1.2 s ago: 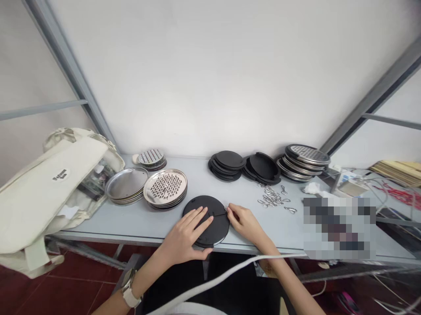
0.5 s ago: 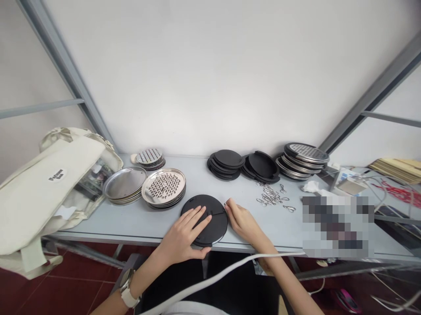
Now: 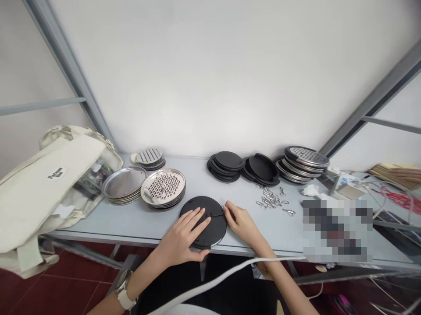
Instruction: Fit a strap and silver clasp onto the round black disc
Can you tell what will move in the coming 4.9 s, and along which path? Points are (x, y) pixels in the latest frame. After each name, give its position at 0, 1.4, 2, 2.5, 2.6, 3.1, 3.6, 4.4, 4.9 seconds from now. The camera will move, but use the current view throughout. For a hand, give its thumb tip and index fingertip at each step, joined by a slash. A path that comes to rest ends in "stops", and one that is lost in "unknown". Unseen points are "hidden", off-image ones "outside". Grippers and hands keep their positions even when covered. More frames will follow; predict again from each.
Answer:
right hand: (225, 208)/(226, 215) (226, 210)/(228, 220) (227, 212)/(229, 220) (229, 212)/(228, 217) (230, 211)/(229, 216) (229, 212)/(224, 207) (228, 215)/(220, 208) (227, 216)/(223, 212) (227, 218)/(224, 214)

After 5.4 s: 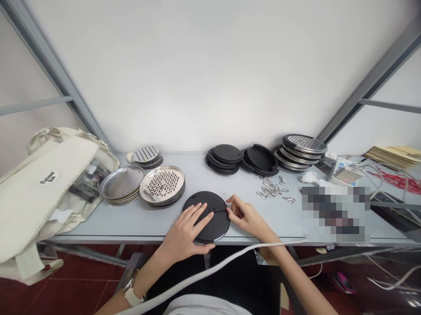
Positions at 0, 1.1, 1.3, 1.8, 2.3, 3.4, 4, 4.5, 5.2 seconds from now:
right hand: (229, 210)/(228, 208) (228, 210)/(223, 206) (229, 210)/(224, 206) (228, 210)/(226, 207) (228, 210)/(229, 207) (230, 206)/(224, 203) (232, 204)/(230, 207) (232, 201)/(229, 196) (228, 205)/(227, 207)

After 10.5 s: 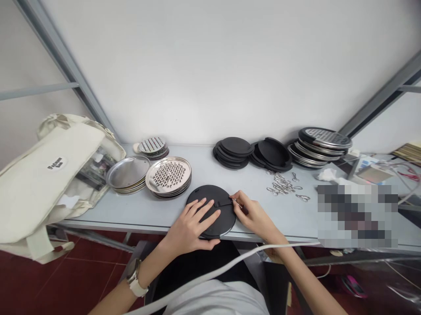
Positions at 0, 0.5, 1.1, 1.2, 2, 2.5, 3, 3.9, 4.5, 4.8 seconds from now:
right hand: (234, 203)/(231, 203) (240, 197)/(235, 192) (236, 199)/(228, 197) (236, 200)/(228, 197) (235, 204)/(231, 200) (234, 205)/(232, 201) (233, 205)/(233, 202) (235, 200)/(231, 200) (235, 201)/(234, 203) (236, 202)/(233, 203)

